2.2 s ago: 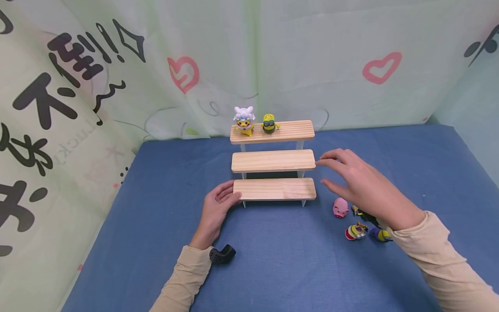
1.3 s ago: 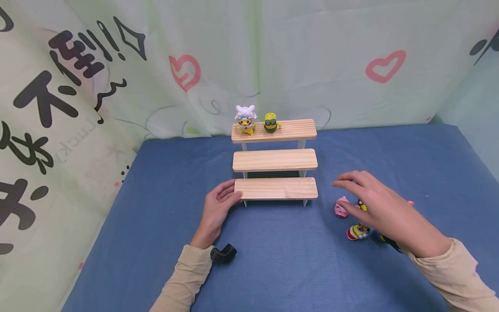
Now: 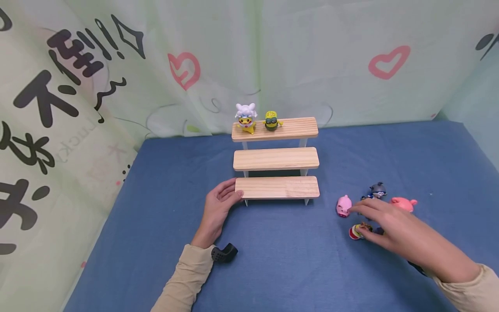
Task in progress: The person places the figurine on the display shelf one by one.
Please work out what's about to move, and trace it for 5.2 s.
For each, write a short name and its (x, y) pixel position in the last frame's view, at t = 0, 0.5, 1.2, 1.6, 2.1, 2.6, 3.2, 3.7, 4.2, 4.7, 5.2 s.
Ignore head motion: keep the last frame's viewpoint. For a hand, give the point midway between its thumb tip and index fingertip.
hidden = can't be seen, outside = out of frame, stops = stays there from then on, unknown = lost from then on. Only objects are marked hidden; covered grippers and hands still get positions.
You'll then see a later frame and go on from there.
crowned minion figurine with red cape: (357, 231) (357, 231) (358, 232) (357, 232) (355, 229) (350, 221) (344, 209) (339, 197) (333, 187) (327, 178) (323, 169)
right hand: (356, 223) (360, 231) (362, 232) (362, 231) (360, 228) (355, 221) (349, 209) (345, 197) (341, 186) (334, 177) (330, 167)

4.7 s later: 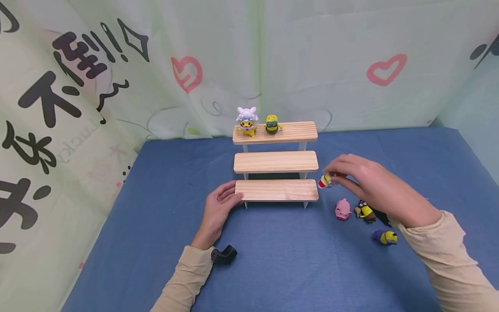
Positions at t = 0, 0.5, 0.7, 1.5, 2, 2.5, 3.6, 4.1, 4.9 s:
crowned minion figurine with red cape: (326, 180) (322, 171) (321, 168) (314, 153) (310, 144) (307, 135) (303, 126) stops
right hand: (333, 180) (329, 169) (327, 166) (320, 149) (315, 141) (311, 131) (307, 123) stops

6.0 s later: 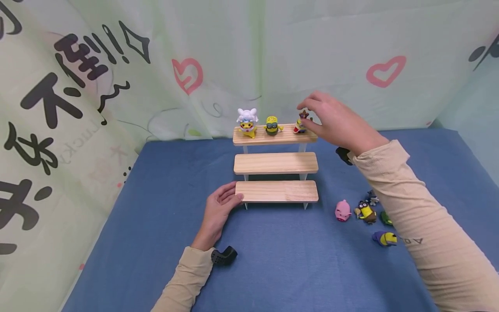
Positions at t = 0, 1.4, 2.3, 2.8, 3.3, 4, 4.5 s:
right hand: (305, 120) (328, 128) (338, 148) (341, 163) (342, 176) (342, 191) (342, 200)

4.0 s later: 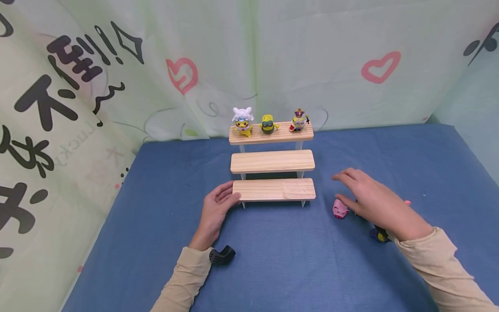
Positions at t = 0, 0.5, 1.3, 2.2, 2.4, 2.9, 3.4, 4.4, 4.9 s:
small pink pig figurine: (340, 208) (340, 208) (340, 207) (338, 207) (339, 208) (339, 208) (336, 203) (330, 191) (322, 185)
right hand: (339, 189) (339, 197) (339, 206) (336, 209) (337, 209) (338, 209) (335, 204) (330, 192) (323, 187)

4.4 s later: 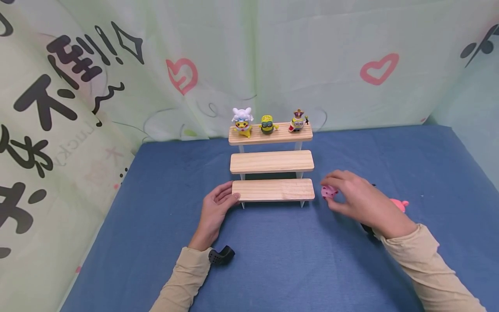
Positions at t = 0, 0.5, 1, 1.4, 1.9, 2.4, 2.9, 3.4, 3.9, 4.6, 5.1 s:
small pink pig figurine: (329, 191) (321, 185) (313, 181) (305, 177) (294, 174) (282, 170) (272, 168) (263, 166) (256, 165) (247, 163) (246, 163)
right hand: (329, 192) (322, 188) (314, 183) (305, 180) (295, 176) (283, 173) (274, 169) (265, 168) (258, 165) (250, 161) (250, 161)

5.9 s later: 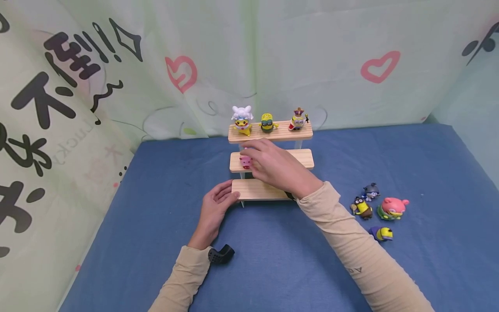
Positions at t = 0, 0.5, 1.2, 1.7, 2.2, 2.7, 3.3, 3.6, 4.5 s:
right hand: (253, 160) (260, 161) (275, 166) (293, 170) (305, 176) (315, 182) (330, 191) (334, 194) (356, 215)

